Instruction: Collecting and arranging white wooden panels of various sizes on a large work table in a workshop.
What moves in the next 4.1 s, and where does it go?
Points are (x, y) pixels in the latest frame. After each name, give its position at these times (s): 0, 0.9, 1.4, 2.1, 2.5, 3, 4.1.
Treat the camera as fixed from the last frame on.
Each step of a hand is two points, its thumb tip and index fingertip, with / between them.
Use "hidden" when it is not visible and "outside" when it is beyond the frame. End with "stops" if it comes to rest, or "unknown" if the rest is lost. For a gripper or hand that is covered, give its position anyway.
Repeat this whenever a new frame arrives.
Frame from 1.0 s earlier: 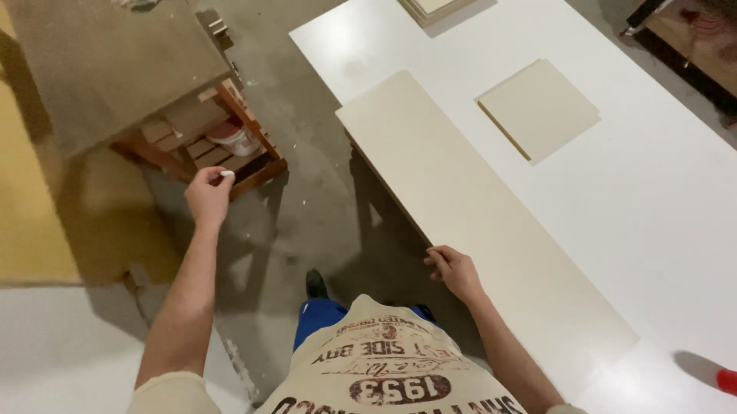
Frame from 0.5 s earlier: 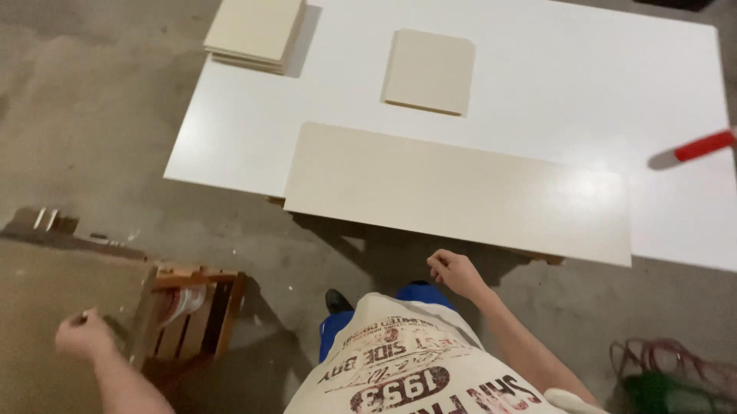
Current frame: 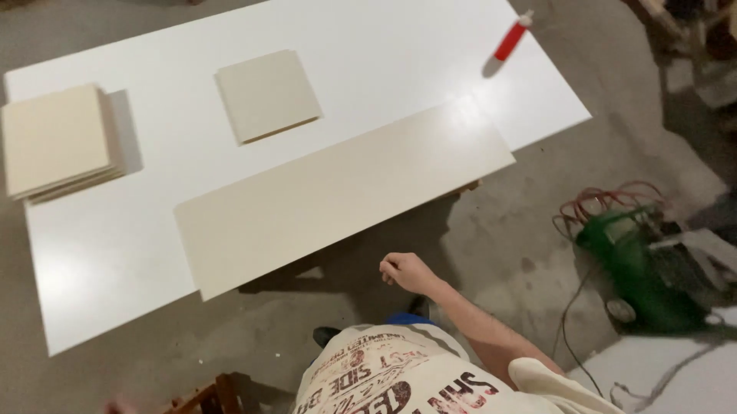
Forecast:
right hand: (383, 265)/(382, 271) (614, 203)/(604, 180) (658, 144)/(651, 143) outside outside outside outside

